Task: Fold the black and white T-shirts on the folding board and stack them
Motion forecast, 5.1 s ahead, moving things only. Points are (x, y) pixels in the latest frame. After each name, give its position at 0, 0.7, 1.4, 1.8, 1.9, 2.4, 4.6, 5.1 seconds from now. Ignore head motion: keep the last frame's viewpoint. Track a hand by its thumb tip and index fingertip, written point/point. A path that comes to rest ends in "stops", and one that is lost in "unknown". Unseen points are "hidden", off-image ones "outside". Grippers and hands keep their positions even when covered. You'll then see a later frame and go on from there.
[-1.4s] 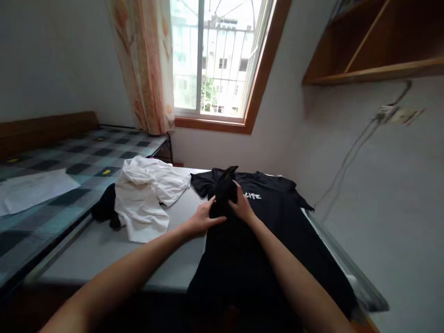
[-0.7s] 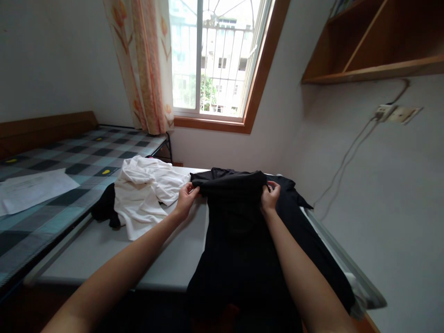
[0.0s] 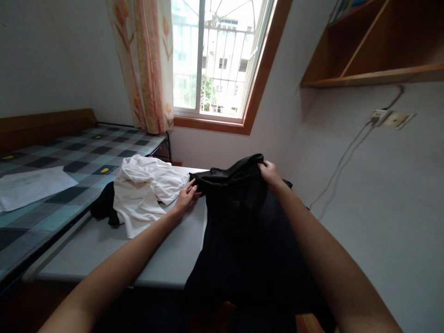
black Nike T-shirt: (232, 192) (237, 199) (234, 199) (248, 179) (253, 176) (237, 198) (240, 207) (240, 201)
left hand: (198, 185)/(194, 179) (213, 209)/(217, 194) (216, 186)/(213, 175) (190, 145)/(190, 143) (188, 142)/(186, 141) (198, 180)/(194, 168) (208, 213)/(208, 209) (220, 231)/(221, 217)
right hand: (256, 161)/(255, 164) (248, 216)/(241, 203) (246, 213)/(242, 211) (329, 164)/(326, 163) (342, 162)/(341, 161) (274, 203)/(272, 193) (269, 192)/(270, 185) (262, 183)/(261, 180)

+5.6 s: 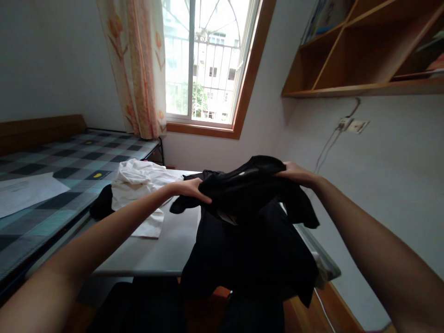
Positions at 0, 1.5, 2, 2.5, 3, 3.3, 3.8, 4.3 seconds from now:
black Nike T-shirt: (243, 192) (268, 196) (248, 235) (244, 235) (246, 232) (250, 221) (243, 230) (240, 225)
right hand: (269, 175)/(269, 173) (321, 147)/(321, 137) (271, 197)/(272, 195) (265, 193)/(268, 187) (281, 178)/(281, 175) (288, 154)/(290, 150) (261, 184)/(262, 180) (261, 170)/(267, 165)

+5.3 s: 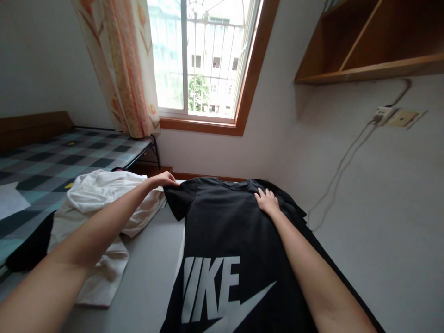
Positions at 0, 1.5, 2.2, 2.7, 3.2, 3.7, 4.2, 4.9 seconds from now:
black Nike T-shirt: (239, 259) (246, 271) (246, 266) stops
left hand: (182, 186)/(175, 187) (182, 192)/(184, 192) (202, 207)/(200, 193) (202, 207)/(200, 193) unknown
right hand: (256, 193)/(260, 188) (213, 214)/(211, 202) (298, 209)/(300, 209) (279, 197)/(285, 189) (254, 204)/(257, 196) (254, 218)/(255, 207) (258, 222)/(258, 210) (258, 222)/(258, 210)

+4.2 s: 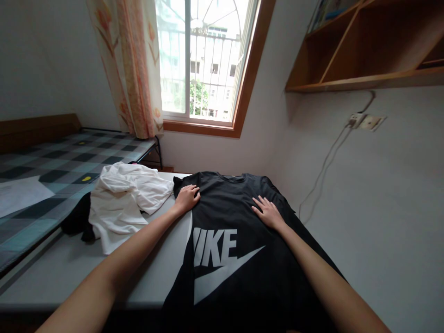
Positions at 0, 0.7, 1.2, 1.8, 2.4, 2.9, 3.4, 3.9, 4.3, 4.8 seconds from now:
black Nike T-shirt: (240, 243) (240, 243) (240, 243) (244, 243) (248, 246) (249, 248) (246, 247) (241, 243) (238, 241) (233, 237)
left hand: (199, 193)/(200, 189) (199, 193)/(200, 189) (199, 193)/(200, 189) (198, 207)/(202, 207) (192, 283)/(214, 269) (207, 302)/(214, 308) (202, 273)/(212, 266) (200, 211)/(201, 196) (197, 198)/(194, 188) (207, 196)/(202, 187)
right hand: (252, 207)/(253, 199) (252, 207)/(253, 199) (252, 207)/(253, 199) (285, 207)/(291, 204) (293, 229)/(300, 232) (315, 256)/(314, 254) (316, 248)/(329, 248) (239, 200)/(240, 197) (226, 198)/(230, 192) (226, 195)/(230, 189)

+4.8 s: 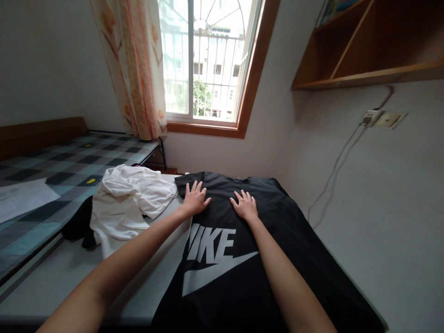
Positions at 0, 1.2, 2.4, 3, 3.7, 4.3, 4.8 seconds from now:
white T-shirt: (128, 200) (128, 200) (124, 202) (148, 203) (167, 216) (187, 186) (203, 203)
left hand: (211, 199)/(207, 190) (214, 209)/(213, 199) (164, 173)/(162, 173) (209, 189)/(208, 189) (167, 190)/(163, 184) (183, 158)/(179, 140) (198, 210)/(200, 196)
right hand: (231, 198)/(235, 192) (239, 199)/(243, 195) (239, 201)/(244, 196) (207, 212)/(204, 202) (218, 194)/(217, 199) (242, 184)/(223, 184) (227, 194)/(224, 194)

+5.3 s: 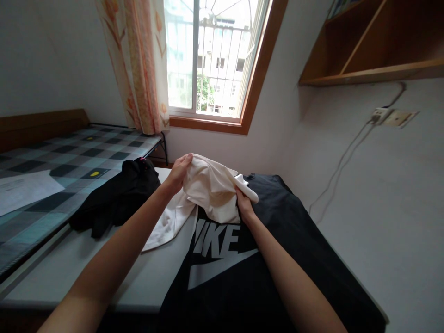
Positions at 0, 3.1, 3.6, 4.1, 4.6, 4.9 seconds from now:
white T-shirt: (207, 191) (239, 193) (239, 197) (237, 197) (237, 192) (237, 196)
left hand: (194, 151)/(196, 160) (213, 185)/(218, 184) (211, 196)/(213, 194) (206, 197)/(214, 194) (178, 159)/(178, 154) (195, 174)/(201, 167)
right hand: (236, 187)/(234, 186) (279, 176)/(261, 169) (244, 193)/(246, 183) (249, 193)/(245, 187) (284, 190)/(286, 187) (264, 191)/(262, 187)

